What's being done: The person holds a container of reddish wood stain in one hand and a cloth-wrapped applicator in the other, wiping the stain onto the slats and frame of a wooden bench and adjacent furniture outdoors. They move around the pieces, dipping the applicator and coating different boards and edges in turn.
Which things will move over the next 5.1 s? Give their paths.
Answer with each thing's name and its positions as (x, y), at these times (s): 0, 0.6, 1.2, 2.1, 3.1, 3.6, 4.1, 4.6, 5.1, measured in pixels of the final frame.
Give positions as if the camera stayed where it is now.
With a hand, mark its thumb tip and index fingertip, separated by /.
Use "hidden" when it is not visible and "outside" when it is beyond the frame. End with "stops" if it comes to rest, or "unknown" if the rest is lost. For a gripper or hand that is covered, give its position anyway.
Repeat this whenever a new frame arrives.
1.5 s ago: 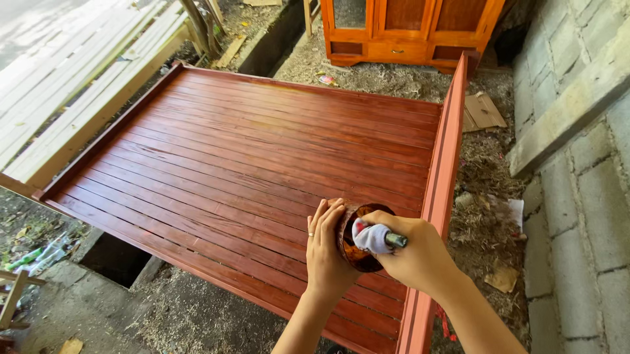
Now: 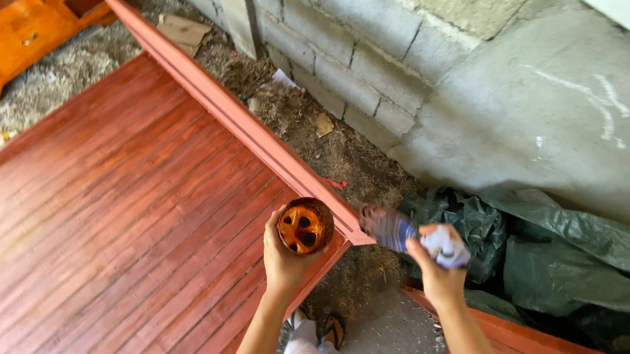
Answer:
cut plastic bottle cup of wood stain: (305, 226) (294, 287) (306, 307) (305, 306) (309, 297) (308, 293) (305, 293) (316, 283) (314, 283)
paintbrush with cloth-wrapped handle: (418, 239) (368, 285) (370, 287) (377, 291) (369, 286) (381, 284) (352, 267) (358, 272) (346, 264)
left hand: (325, 245)/(280, 209) (315, 299)/(274, 269) (324, 324)/(289, 285) (324, 323)/(287, 287) (327, 312)/(290, 277) (326, 308)/(288, 275) (322, 307)/(285, 275) (331, 298)/(296, 268) (329, 298)/(294, 268)
right hand: (409, 243)/(419, 236) (364, 285)/(361, 278) (365, 288)/(365, 286) (373, 289)/(370, 283) (368, 290)/(364, 284) (380, 279)/(375, 277) (347, 265)/(345, 254) (353, 268)/(353, 260) (342, 263)/(340, 250)

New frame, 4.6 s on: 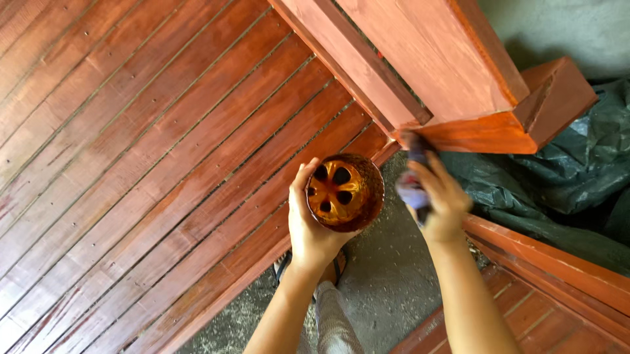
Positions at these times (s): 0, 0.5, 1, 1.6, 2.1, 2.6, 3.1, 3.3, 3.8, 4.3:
cut plastic bottle cup of wood stain: (345, 193) (341, 192) (335, 189) (338, 200) (354, 186) (357, 190) (348, 192) (345, 182) (350, 171) (326, 197)
paintbrush with cloth-wrapped handle: (416, 179) (395, 163) (396, 161) (394, 170) (477, 193) (472, 195) (390, 148) (432, 161) (535, 218) (385, 150)
left hand: (368, 217)/(310, 165) (365, 217)/(308, 165) (358, 215)/(300, 167) (359, 223)/(303, 174) (376, 215)/(316, 156) (376, 219)/(319, 159) (372, 218)/(309, 165) (373, 211)/(305, 154) (384, 197)/(306, 138) (355, 220)/(286, 171)
right hand: (406, 171)/(411, 157) (388, 161)/(389, 140) (387, 166)/(385, 141) (384, 161)/(381, 145) (483, 170)/(480, 166) (477, 173)/(476, 168) (385, 142)/(384, 121) (419, 162)/(427, 132) (508, 182)/(521, 184) (378, 141)/(374, 122)

